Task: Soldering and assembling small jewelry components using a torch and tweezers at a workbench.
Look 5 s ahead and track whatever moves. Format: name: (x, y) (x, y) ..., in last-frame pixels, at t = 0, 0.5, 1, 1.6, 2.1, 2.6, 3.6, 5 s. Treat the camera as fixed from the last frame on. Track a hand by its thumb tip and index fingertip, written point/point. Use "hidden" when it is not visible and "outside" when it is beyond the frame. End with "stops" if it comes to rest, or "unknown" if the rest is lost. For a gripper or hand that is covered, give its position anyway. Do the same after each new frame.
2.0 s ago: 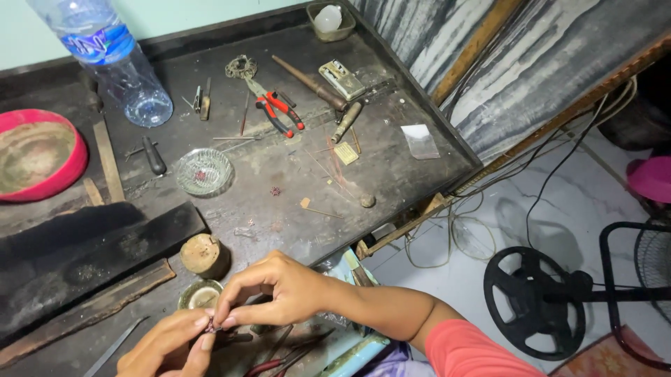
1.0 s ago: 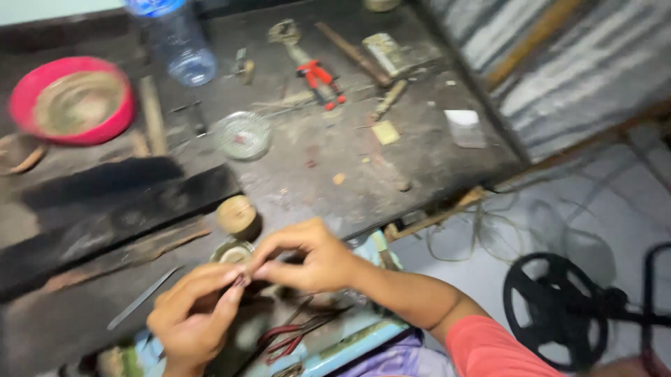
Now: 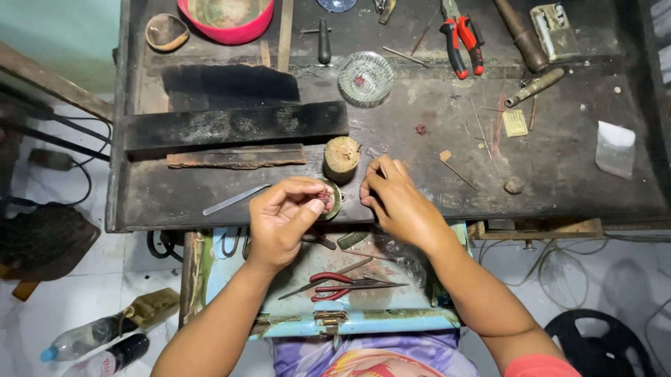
small reddish copper jewelry piece: (325, 198) (327, 199) (341, 205) (341, 204) (342, 203) (340, 201) (335, 198) (334, 195)
left hand: (322, 202)/(321, 190) (321, 201)/(323, 189) (332, 205)/(333, 193) (333, 205)/(335, 194) (333, 206)/(336, 194) (333, 205)/(336, 193) (328, 201)/(328, 190) (327, 199)/(327, 189)
right hand: (364, 202)/(368, 198) (365, 195)/(365, 190) (353, 204)/(352, 204) (352, 204)/(351, 204) (353, 202)/(352, 195) (348, 201)/(363, 199) (336, 203)/(338, 204) (334, 200)/(337, 203)

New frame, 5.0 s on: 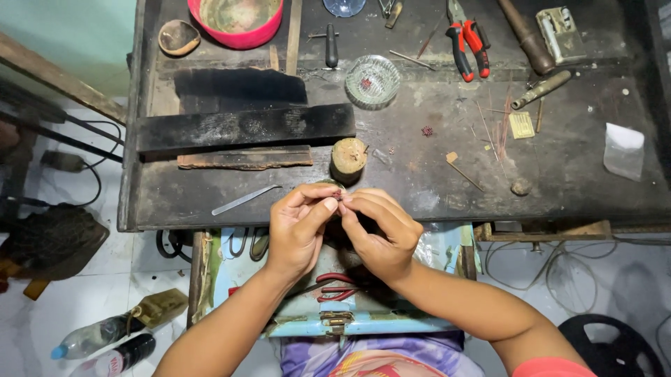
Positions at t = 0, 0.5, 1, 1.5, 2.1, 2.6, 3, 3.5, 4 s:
small reddish copper jewelry piece: (340, 196) (337, 194) (351, 193) (406, 193) (405, 203) (402, 202) (403, 205) (402, 214) (398, 213)
left hand: (333, 201)/(332, 191) (331, 198)/(330, 189) (346, 200)/(337, 177) (399, 193)/(398, 192) (394, 207)/(395, 206) (391, 211)/(393, 208) (390, 215)/(392, 211) (381, 233)/(388, 219) (377, 224)/(393, 212)
right hand: (340, 201)/(343, 204) (342, 200)/(344, 203) (357, 194)/(362, 180) (390, 193)/(417, 191) (398, 207)/(420, 199) (397, 206)/(418, 197) (394, 211)/(417, 204) (395, 216)/(413, 221) (396, 208)/(405, 219)

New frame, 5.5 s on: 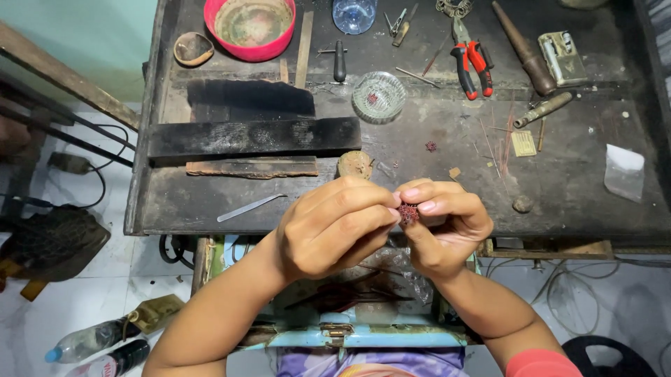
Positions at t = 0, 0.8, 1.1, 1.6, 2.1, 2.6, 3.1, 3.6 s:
small reddish copper jewelry piece: (408, 214) (410, 211) (413, 209) (408, 200) (404, 195) stops
left hand: (395, 221)/(395, 217) (395, 210)/(399, 210) (398, 207)/(397, 207) (393, 207)/(393, 195) stops
right hand: (401, 218)/(425, 213) (406, 213)/(435, 208) (403, 213)/(432, 211) (415, 211)/(424, 207) (409, 207)/(416, 203) (406, 209)/(417, 210) stops

